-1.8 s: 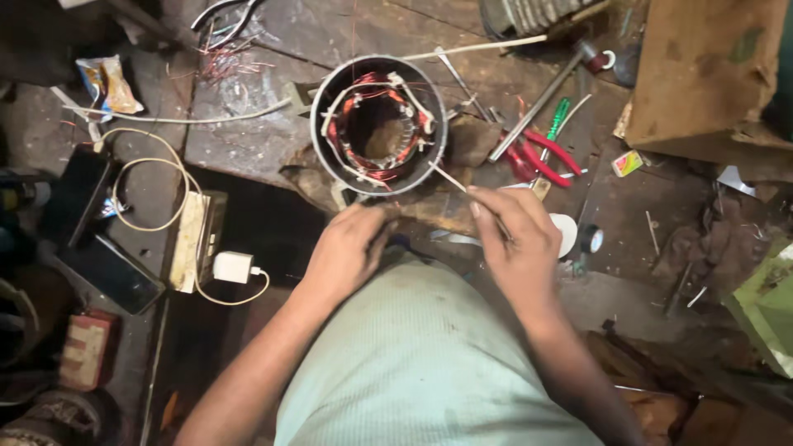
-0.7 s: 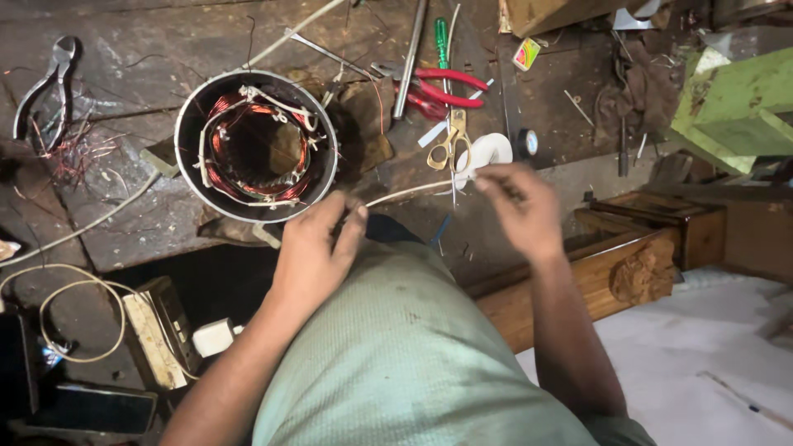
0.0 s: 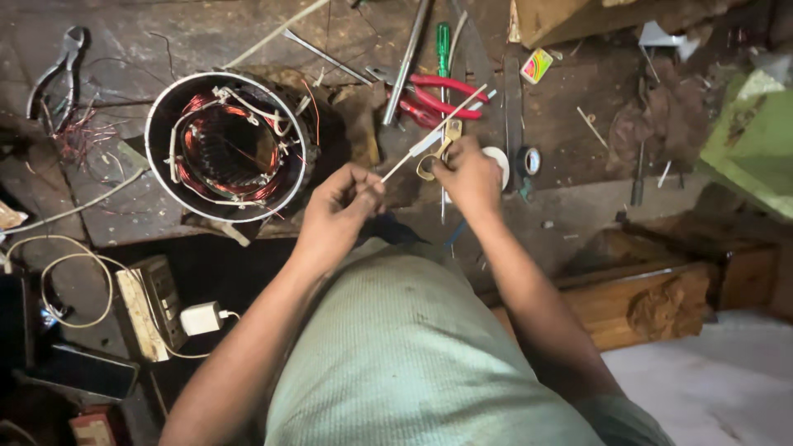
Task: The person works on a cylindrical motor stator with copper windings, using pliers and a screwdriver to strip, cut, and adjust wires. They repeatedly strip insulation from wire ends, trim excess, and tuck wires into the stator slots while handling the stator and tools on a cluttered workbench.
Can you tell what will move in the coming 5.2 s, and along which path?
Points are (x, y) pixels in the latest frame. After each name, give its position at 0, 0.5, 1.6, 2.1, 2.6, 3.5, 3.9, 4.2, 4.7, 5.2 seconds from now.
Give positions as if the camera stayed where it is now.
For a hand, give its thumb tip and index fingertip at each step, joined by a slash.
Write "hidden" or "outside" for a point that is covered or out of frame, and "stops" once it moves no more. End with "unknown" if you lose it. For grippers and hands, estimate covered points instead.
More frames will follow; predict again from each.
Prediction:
gold-handled scissors: (449, 136) (477, 175) (490, 113) stops
long white insulation sleeve: (434, 134) (438, 52) (470, 89) stops
short white sleeve piece: hidden hidden (429, 221) (436, 255) (493, 214) (432, 195) (381, 164) (333, 186) (320, 154) (317, 108)
left hand: (376, 193)/(382, 187) (404, 105)/(398, 102) (429, 266)/(432, 260) (310, 165)/(306, 135) (358, 202)/(374, 184) (349, 207)/(351, 180) (322, 183)/(323, 151) (310, 214)/(309, 191) (307, 156)/(291, 154) (309, 199)/(293, 198)
right hand: (428, 156)/(451, 141) (461, 213)/(468, 221) (440, 214)/(414, 183) (434, 261)/(430, 256) (453, 219)/(462, 203) (391, 202)/(399, 191) (353, 173)/(354, 157) (350, 242)/(347, 231) (397, 230)/(413, 195) (443, 116)/(443, 104)

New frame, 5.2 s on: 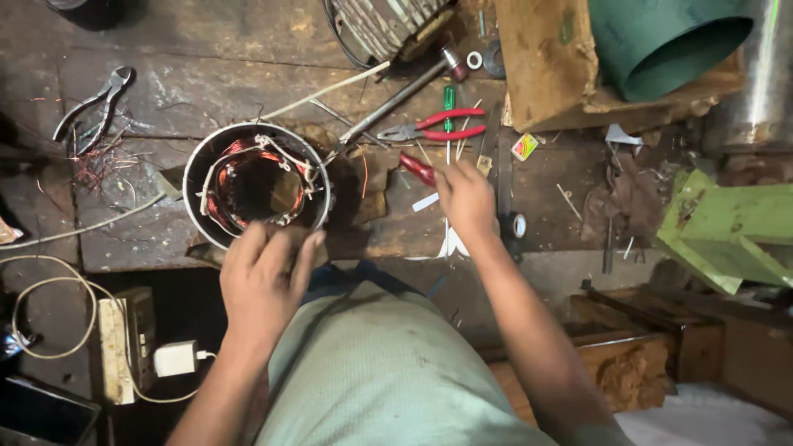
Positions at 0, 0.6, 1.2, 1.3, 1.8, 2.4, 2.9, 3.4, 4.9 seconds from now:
short white sleeve piece: hidden (419, 141) (406, 245) (391, 269) (299, 253) (354, 260) (408, 267) (401, 268) (297, 244)
left hand: (318, 236)/(303, 233) (258, 303)/(248, 307) (288, 290)/(270, 269) (299, 284)/(284, 259) (271, 270)/(264, 237) (282, 259)/(277, 251) (321, 283)/(312, 275) (319, 286)/(307, 276) (280, 243)/(268, 241)
right hand: (437, 173)/(438, 164) (425, 143)/(425, 133) (408, 257)/(403, 251) (392, 293)/(381, 278) (304, 257)/(294, 246) (567, 320)/(580, 316) (365, 280)/(373, 266) (358, 281)/(366, 268) (341, 295)/(341, 288)

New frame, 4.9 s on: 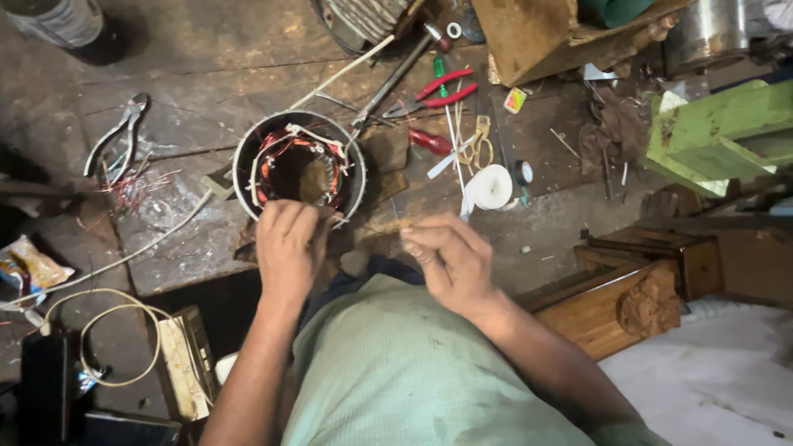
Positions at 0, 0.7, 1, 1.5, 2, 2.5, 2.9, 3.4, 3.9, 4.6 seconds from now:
gold-handled scissors: (478, 134) (489, 122) (515, 140) (499, 181) (479, 155) (475, 132) (458, 127) stops
long white insulation sleeve: (458, 129) (458, 129) (458, 129) (443, 111) (388, 148) (393, 143) stops
short white sleeve piece: (339, 221) (327, 233) hidden hidden hidden hidden hidden hidden hidden hidden
short white sleeve piece: hidden hidden hidden hidden (426, 117) (436, 166) (435, 167) (434, 170) (427, 191) (362, 217)
left hand: (332, 216)/(322, 215) (455, 224)/(452, 217) (470, 184)/(475, 171) (448, 101)/(442, 97) (436, 108)/(430, 106) (466, 155)/(455, 149) (445, 232)/(428, 230) (411, 215)/(399, 200) (396, 213)/(389, 200) (351, 222)/(353, 205)
right hand: (407, 240)/(407, 231) (468, 132)/(479, 132) (514, 154)/(503, 167) (506, 217)/(501, 223) (491, 167)/(474, 189) (488, 153)/(482, 124) (473, 208)/(465, 201) (446, 185)/(439, 171) (429, 200)/(429, 187) (383, 223)/(383, 210)

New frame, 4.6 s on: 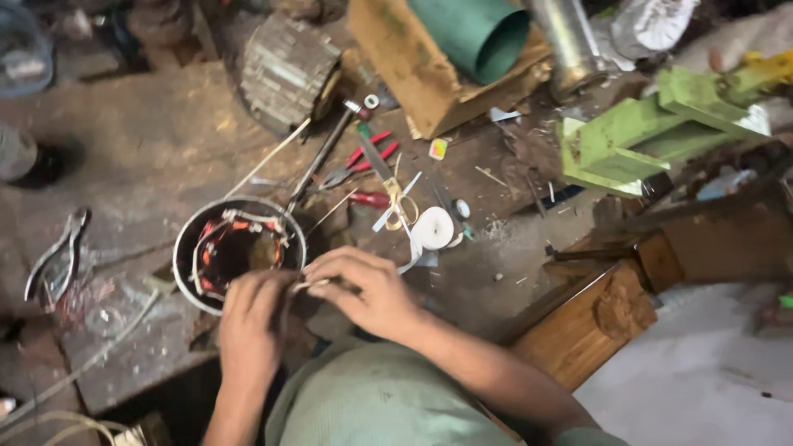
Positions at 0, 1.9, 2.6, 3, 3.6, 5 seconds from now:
short white sleeve piece: (310, 285) (264, 296) (259, 303) (263, 296) (267, 295) (271, 294)
small dark scraping blade: hidden hidden (349, 287) (297, 327) (298, 332) hidden
left hand: (292, 293)/(290, 278) (523, 419)/(511, 399) (294, 368)/(288, 369) (299, 376)/(293, 381) (296, 386)/(292, 386) (302, 396)/(291, 378)
right hand: (318, 289)/(315, 278) (376, 272)/(364, 267) (359, 284)/(350, 291) (317, 324)/(297, 320) (313, 324)/(302, 319) (307, 335)/(311, 323)

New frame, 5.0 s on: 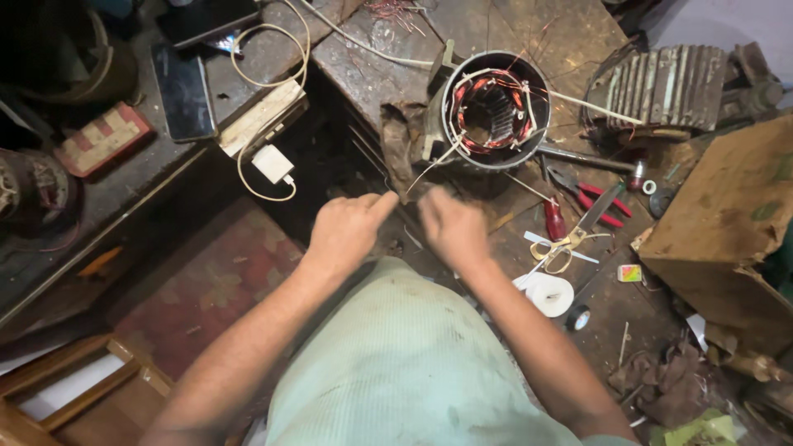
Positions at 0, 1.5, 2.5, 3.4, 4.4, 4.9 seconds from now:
left hand: (372, 217)/(386, 200) (394, 222)/(394, 216) (380, 214)/(390, 198) (391, 235)/(387, 201) (378, 212)/(395, 197) (387, 222)/(393, 203)
right hand: (423, 203)/(433, 204) (412, 222)/(418, 214) (417, 202)/(427, 205) (407, 211)/(419, 208) (418, 203)/(431, 204) (411, 210)/(418, 204)

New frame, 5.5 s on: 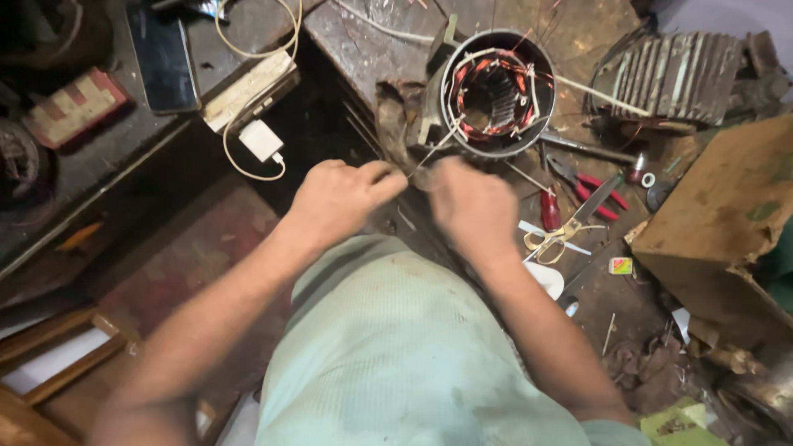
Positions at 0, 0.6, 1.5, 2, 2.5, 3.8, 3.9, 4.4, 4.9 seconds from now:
short white sleeve piece: (440, 142) (428, 153) (431, 150) (434, 147) (446, 126) (442, 143) (433, 151) (430, 152) (436, 147)
small dark scraping blade: hidden hidden hidden hidden (469, 132) hidden hidden (420, 193) hidden
left hand: (380, 200)/(394, 183) (373, 198)/(383, 184) (377, 203)/(387, 183) (378, 206)/(387, 189) (397, 183)/(393, 159) (383, 195)/(393, 175) (384, 213)/(387, 186) (360, 194)/(371, 173) (446, 163)/(411, 80)
right hand: (438, 178)/(448, 181) (406, 189)/(417, 192) (410, 190)/(424, 190) (406, 190)/(421, 192) (463, 157)/(471, 156) (433, 179)/(445, 179) (416, 182)/(430, 188) (423, 207)/(435, 208) (548, 146)/(553, 139)

